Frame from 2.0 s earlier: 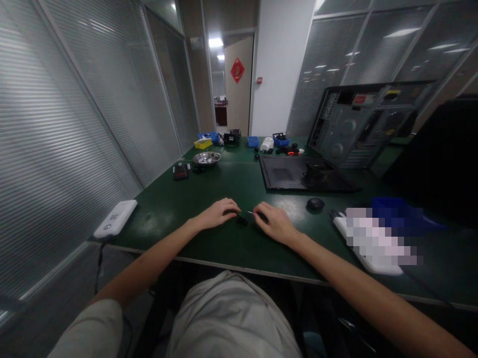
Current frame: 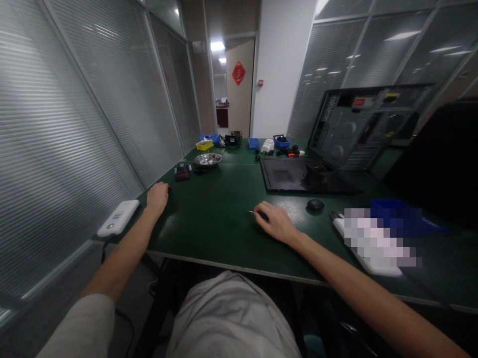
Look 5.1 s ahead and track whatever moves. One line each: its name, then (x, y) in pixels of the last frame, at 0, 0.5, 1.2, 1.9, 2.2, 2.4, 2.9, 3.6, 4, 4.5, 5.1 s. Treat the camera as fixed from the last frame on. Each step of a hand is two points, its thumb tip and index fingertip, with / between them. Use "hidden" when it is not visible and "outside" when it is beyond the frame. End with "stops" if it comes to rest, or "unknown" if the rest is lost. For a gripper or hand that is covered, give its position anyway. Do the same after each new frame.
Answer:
small black plastic part: (169, 189) (169, 189) (245, 216) (245, 217) (245, 218) (245, 218) (244, 217) (239, 213) (223, 201) (165, 190) (164, 189)
left hand: (168, 189)/(170, 190) (169, 189)/(171, 189) (244, 218)/(247, 212) (243, 218)/(247, 215) (244, 219)/(247, 217) (244, 219)/(247, 216) (244, 213)/(246, 214) (244, 218)/(245, 215) (225, 204)/(230, 200) (167, 190)/(169, 187) (166, 190)/(169, 188)

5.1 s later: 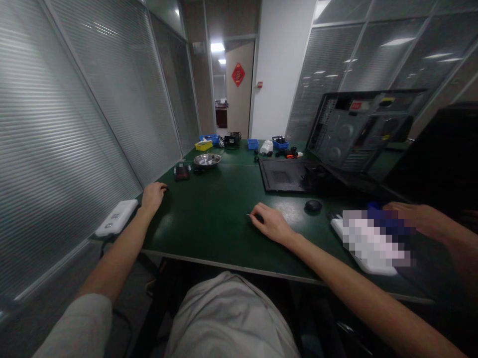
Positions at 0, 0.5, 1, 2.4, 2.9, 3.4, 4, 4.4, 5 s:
small black plastic part: (164, 189) (165, 190) (204, 197) (245, 217) (244, 216) (244, 217) (245, 217) (244, 214) (240, 216)
left hand: (166, 189)/(169, 188) (167, 190)/(167, 190) (204, 198)/(205, 198) (243, 219)/(248, 216) (243, 217)/(247, 215) (245, 219)/(249, 217) (244, 219)/(249, 218) (243, 212)/(246, 212) (245, 221)/(248, 216)

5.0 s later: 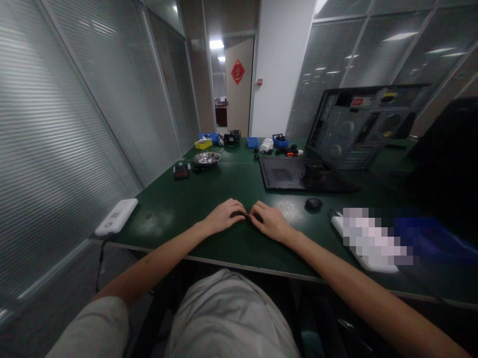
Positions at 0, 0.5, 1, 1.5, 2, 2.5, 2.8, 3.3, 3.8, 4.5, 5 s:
small black plastic part: (239, 214) (204, 192) (166, 188) (166, 187) (167, 187) (169, 187) (171, 188) (174, 188) (239, 206) (244, 213) (244, 214)
left hand: (245, 219)/(247, 215) (204, 194)/(208, 192) (167, 186)/(168, 184) (166, 185)/(169, 185) (166, 187)/(169, 186) (167, 187)/(167, 188) (167, 188)/(166, 189) (174, 188)/(175, 188) (240, 210)/(242, 206) (242, 214)/(245, 212) (242, 213)/(246, 211)
right hand: (252, 217)/(252, 216) (254, 216)/(255, 216) (253, 215)/(254, 217) (253, 216)/(254, 216) (253, 216)/(254, 216) (253, 215)/(254, 216) (253, 216)/(254, 216) (259, 209)/(253, 209) (256, 211)/(255, 211) (252, 216)/(252, 216) (251, 216)/(251, 216)

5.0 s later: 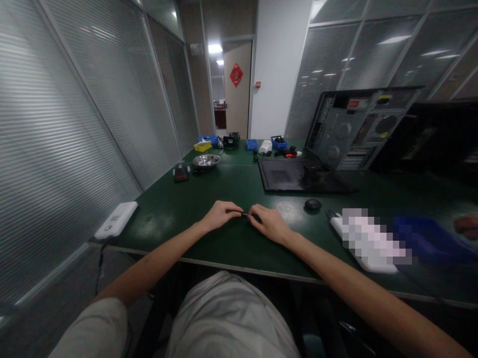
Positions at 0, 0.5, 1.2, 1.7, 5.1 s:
small black-handled screwdriver: (255, 217) (253, 216) (253, 218) (253, 218) (201, 206)
right hand: (250, 217)/(250, 218) (250, 217)/(250, 217) (249, 219)/(250, 219) (249, 218)/(250, 218) (205, 205)/(200, 198)

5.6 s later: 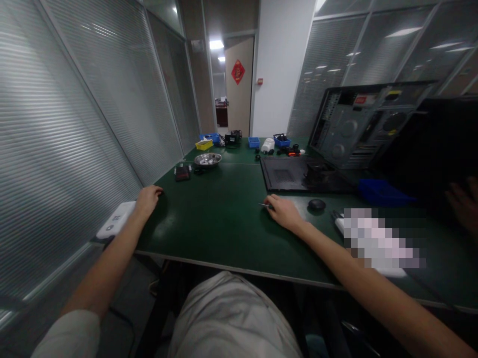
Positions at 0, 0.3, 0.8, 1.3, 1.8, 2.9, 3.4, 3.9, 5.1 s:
small black-handled screwdriver: (270, 206) (269, 206) (269, 205) (270, 205) (263, 209) (258, 215) stops
small black plastic part: (160, 193) (161, 192) (170, 193) (180, 195) (191, 196) (243, 212) (246, 214) (247, 213) (240, 212)
left hand: (160, 193)/(165, 192) (161, 192)/(163, 192) (161, 194)/(163, 193) (160, 194)/(160, 195) (191, 197)/(192, 197) (243, 214)/(245, 212) (246, 216)/(248, 214) (247, 215)/(248, 213) (241, 216)/(243, 213)
right hand: (268, 207)/(266, 205) (267, 208)/(265, 205) (268, 207)/(265, 205) (267, 208)/(265, 204) (260, 210)/(260, 209) (253, 215)/(253, 216) stops

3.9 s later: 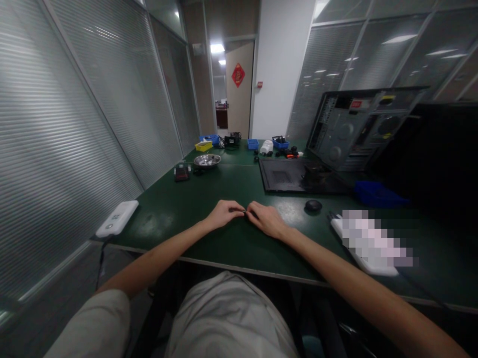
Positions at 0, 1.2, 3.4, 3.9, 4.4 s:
small black plastic part: (244, 213) (237, 211) (160, 191) stops
left hand: (244, 214)/(246, 213) (239, 216)/(241, 212) (160, 192)/(162, 192) stops

